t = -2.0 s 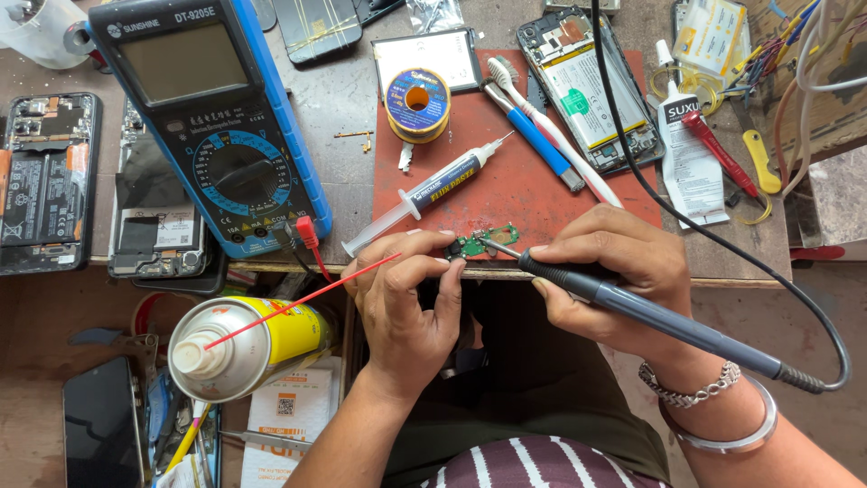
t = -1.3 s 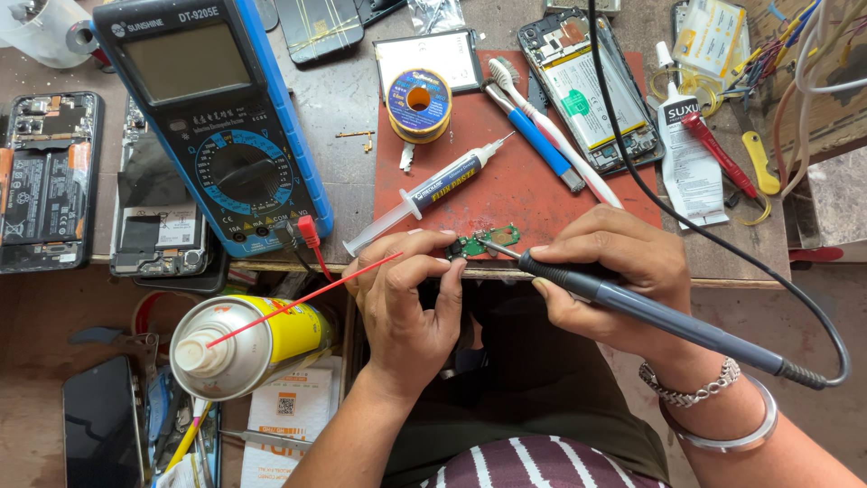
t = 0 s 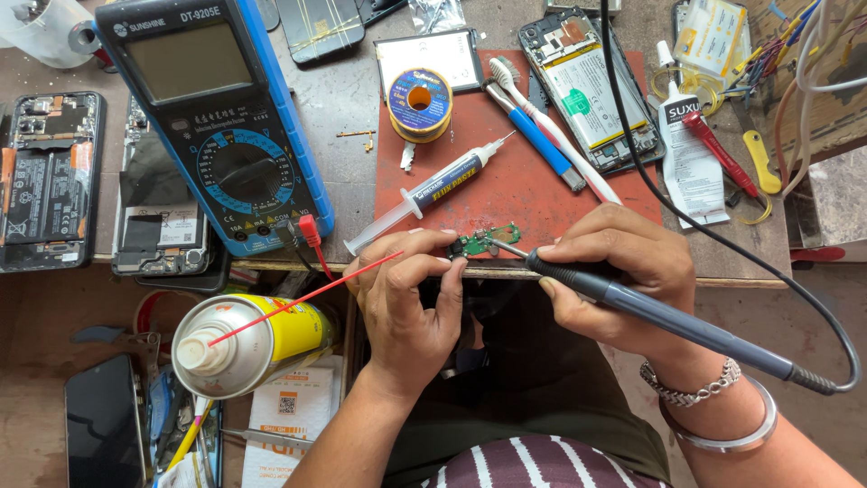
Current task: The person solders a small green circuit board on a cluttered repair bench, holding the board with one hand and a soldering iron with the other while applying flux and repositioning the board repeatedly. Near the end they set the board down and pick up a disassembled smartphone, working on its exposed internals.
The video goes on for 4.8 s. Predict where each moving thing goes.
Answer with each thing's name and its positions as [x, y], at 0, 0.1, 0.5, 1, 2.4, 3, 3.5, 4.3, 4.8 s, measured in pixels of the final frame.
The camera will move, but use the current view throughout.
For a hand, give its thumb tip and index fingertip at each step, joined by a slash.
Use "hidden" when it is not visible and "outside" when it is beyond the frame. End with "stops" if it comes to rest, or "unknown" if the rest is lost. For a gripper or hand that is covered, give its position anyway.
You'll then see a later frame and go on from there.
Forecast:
grey-blue soldering iron: [656, 313] [653, 312] [651, 310] [670, 307] outside [747, 294] [665, 321] [655, 321] [639, 286]
yellow spray can with red straw: [256, 342] [256, 342] [256, 342] [256, 342] [256, 342] [256, 342] [266, 352] [23, 420] outside
left hand: [464, 260]/[439, 263] [462, 261]/[438, 263] [462, 261]/[438, 263] [463, 261]/[438, 264] [463, 291]/[438, 279] [477, 332]/[451, 317] [308, 463]/outside outside outside
right hand: [550, 279]/[551, 251] [548, 279]/[549, 251] [547, 275]/[548, 248] [561, 275]/[566, 247] outside [617, 258]/[613, 206] [605, 284]/[624, 253] [593, 281]/[605, 256] [583, 251]/[593, 223]

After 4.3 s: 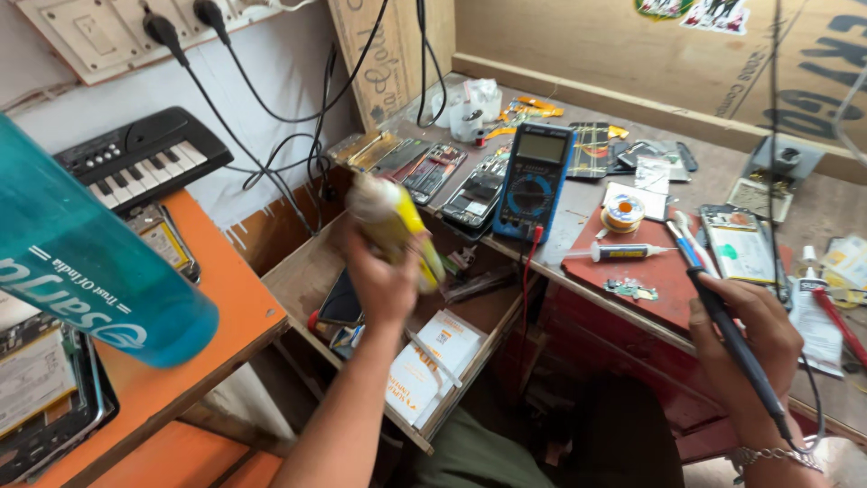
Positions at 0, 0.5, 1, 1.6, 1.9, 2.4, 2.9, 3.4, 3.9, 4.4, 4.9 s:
grey-blue soldering iron: [732, 335] [730, 331] [727, 321] [744, 329] [756, 329] [745, 323] [733, 321] [729, 313] [738, 318] stops
yellow spray can with red straw: [396, 230] [300, 210] [300, 238] [301, 252] stops
blue digital multimeter: [534, 183] [534, 183] [534, 183] [534, 183] [537, 177] [563, 176] stops
small round grey solder wick spool: hidden hidden hidden hidden hidden hidden hidden hidden [513, 102] [554, 287] [578, 288]
left hand: [426, 235]/[368, 206] [330, 196]/[269, 183] [328, 225]/[267, 216] [563, 173]/[518, 111] [574, 177]/[539, 110] [595, 174]/[560, 115] [587, 170]/[544, 119] [527, 151]/[508, 130] [529, 103]/[514, 95] [552, 272]/[561, 271] [602, 284]/[594, 288]
right hand: [697, 298]/[708, 278] [698, 300]/[709, 279] [697, 292]/[709, 271] [715, 293]/[731, 269] [720, 293]/[736, 265] [715, 294]/[732, 268] [707, 301]/[720, 280] [706, 292]/[722, 274] [710, 289]/[725, 264] [699, 286]/[715, 261] [697, 287]/[714, 265]

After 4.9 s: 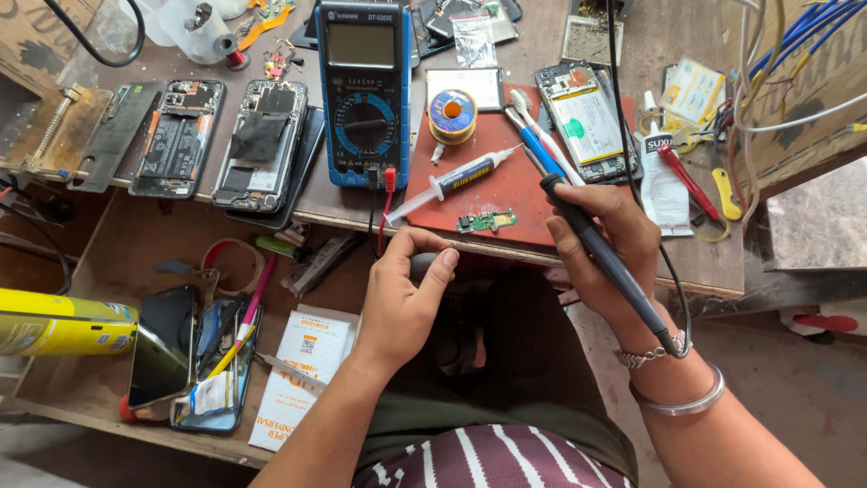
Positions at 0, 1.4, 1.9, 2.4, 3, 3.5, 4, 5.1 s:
small round grey solder wick spool: [424, 266] [448, 221] hidden hidden hidden hidden hidden hidden
left hand: [450, 253]/[444, 254] [479, 230]/[477, 218] stops
right hand: [553, 219]/[565, 189] [548, 219]/[561, 190] [548, 220]/[558, 191] [540, 229]/[551, 197] [540, 243]/[539, 218] [536, 244]/[535, 219] [536, 244]/[534, 219] [542, 236]/[541, 214]

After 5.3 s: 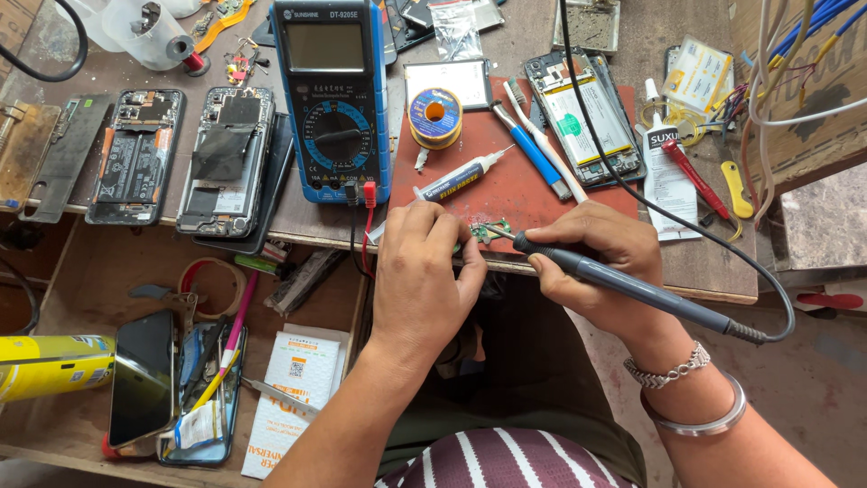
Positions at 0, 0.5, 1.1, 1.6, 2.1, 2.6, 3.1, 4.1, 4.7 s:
small round grey solder wick spool: hidden hidden [435, 274] [414, 326] hidden hidden hidden hidden hidden
left hand: [471, 241]/[460, 236] [471, 241]/[463, 231] [455, 269]/[448, 257] [445, 309]/[429, 301] [457, 292]/[447, 286] [462, 249]/[461, 238] [463, 247]/[462, 233] [467, 244]/[466, 232] [472, 240]/[467, 225]
right hand: [537, 260]/[535, 234] [537, 262]/[532, 236] [550, 249]/[549, 228] [547, 251]/[547, 230] [547, 252]/[547, 229] [546, 247]/[546, 222] [541, 246]/[545, 220] [533, 264]/[520, 233] [530, 257]/[525, 232]

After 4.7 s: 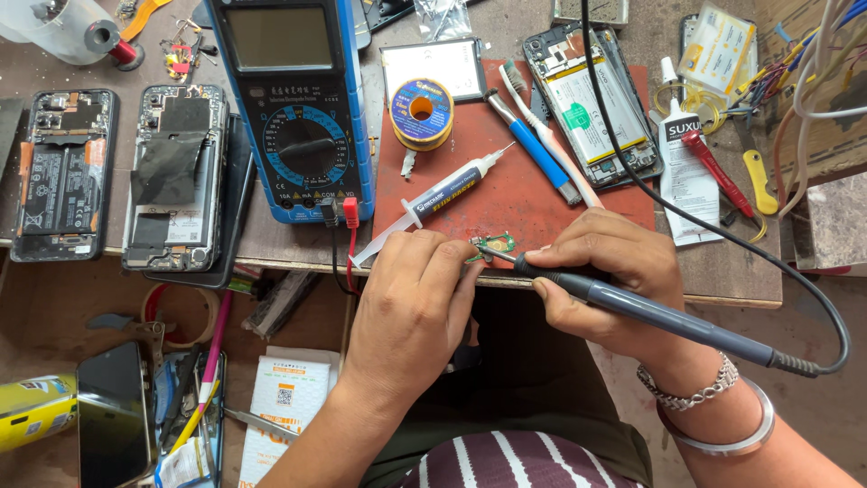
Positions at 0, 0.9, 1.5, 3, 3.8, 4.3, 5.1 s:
grey-blue soldering iron: [642, 309] [650, 303] [655, 298] [641, 319] [659, 319] [658, 309] [601, 274]
small green circuit board: [489, 245] [485, 247] [482, 248] [476, 260] [476, 260] [475, 251] [487, 258]
left hand: [475, 268]/[469, 253] [473, 274]/[464, 268] [471, 283]/[465, 271] [287, 429]/[250, 411] [427, 431]/[413, 410] [454, 301]/[441, 279] [453, 266]/[443, 253]

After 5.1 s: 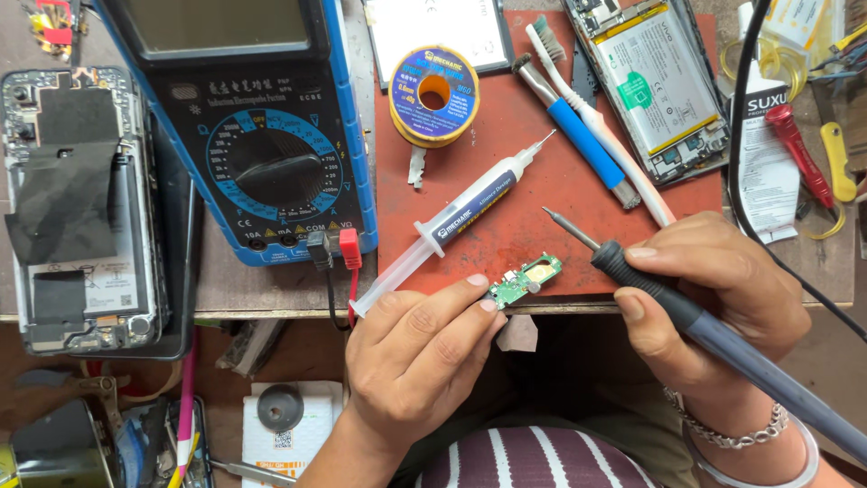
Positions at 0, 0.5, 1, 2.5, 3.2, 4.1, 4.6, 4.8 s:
grey-blue soldering iron: [707, 329] [706, 329] [703, 329] outside outside outside stops
small green circuit board: [523, 281] [524, 285] hidden [518, 294] [515, 295] [514, 294] [516, 293] [515, 303]
right hand: [623, 281]/[649, 246] [618, 280]/[647, 249] [617, 283]/[645, 248] [816, 129]/[861, 67] outside outside [586, 346]/[569, 301] [576, 369]/[568, 351]

